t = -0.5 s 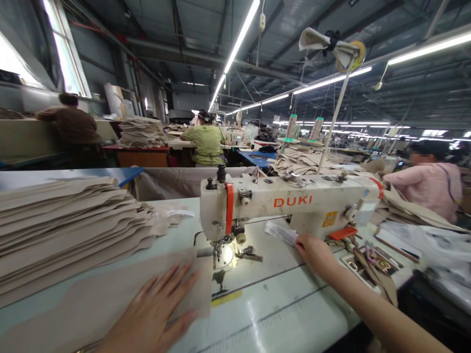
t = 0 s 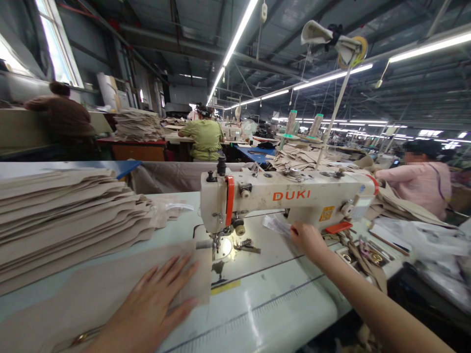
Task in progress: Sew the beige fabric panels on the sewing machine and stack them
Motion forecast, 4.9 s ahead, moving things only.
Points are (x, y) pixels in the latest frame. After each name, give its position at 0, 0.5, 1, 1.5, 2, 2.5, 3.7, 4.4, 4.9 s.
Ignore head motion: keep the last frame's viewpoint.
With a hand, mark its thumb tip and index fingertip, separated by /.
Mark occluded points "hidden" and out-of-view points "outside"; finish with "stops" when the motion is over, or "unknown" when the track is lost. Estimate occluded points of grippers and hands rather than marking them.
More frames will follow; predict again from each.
beige fabric panel with zipper: (110, 309) (111, 307) (111, 306) (91, 334) (100, 326) (100, 325) (102, 322) (103, 332) (120, 325)
small white label: hidden hidden (290, 229) (205, 296) (204, 270) (203, 269) (202, 268) (164, 272) (173, 272)
left hand: (194, 299)/(198, 265) (194, 300)/(197, 266) (192, 299)/(197, 264) (203, 300)/(217, 269) (196, 273)/(202, 278) (197, 276)/(197, 285) (196, 273)/(204, 278) (199, 279)/(208, 272) (205, 285)/(214, 271)
right hand: (294, 230)/(291, 236) (288, 231)/(288, 237) (292, 229)/(289, 232) (216, 296)/(212, 307) outside/(191, 316) (199, 341)/(190, 316) (200, 336)/(191, 319) (216, 274)/(210, 275) (218, 272)/(217, 278)

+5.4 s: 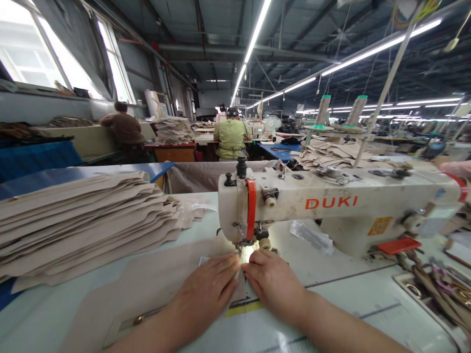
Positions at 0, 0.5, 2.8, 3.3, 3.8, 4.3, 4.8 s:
beige fabric panel with zipper: (162, 306) (161, 303) outside (39, 193) stops
small white label: (205, 261) (204, 260) (40, 142) hidden hidden hidden hidden
beige fabric panel with zipper: hidden hidden hidden hidden hidden outside (105, 352)
left hand: (236, 278)/(242, 265) (237, 275)/(243, 263) outside/(25, 166) outside unknown
right hand: (245, 273)/(245, 277) (246, 272)/(245, 275) (244, 289)/(233, 296) (244, 295)/(237, 304) (242, 298)/(234, 302) (243, 288)/(236, 300) (241, 290)/(234, 299)

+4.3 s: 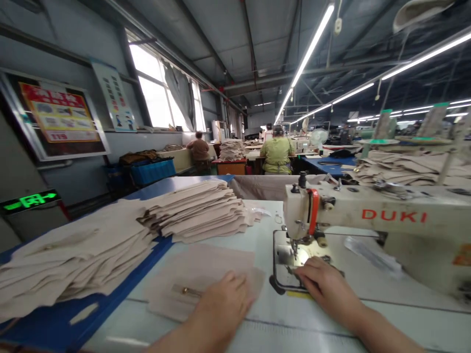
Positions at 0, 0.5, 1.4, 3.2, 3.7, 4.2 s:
beige fabric panel with zipper: (202, 281) (231, 272) (234, 258) (237, 262) (243, 261) (241, 263)
small white label: hidden hidden hidden (288, 265) (285, 250) (287, 261)
left hand: (250, 296)/(255, 297) (268, 297)/(279, 275) (279, 274)/(279, 255) (280, 262)/(287, 266) (282, 252)/(286, 258) (284, 262)/(288, 272)
right hand: (302, 274)/(296, 283) (300, 275)/(294, 280) (365, 252)/(358, 254) unknown

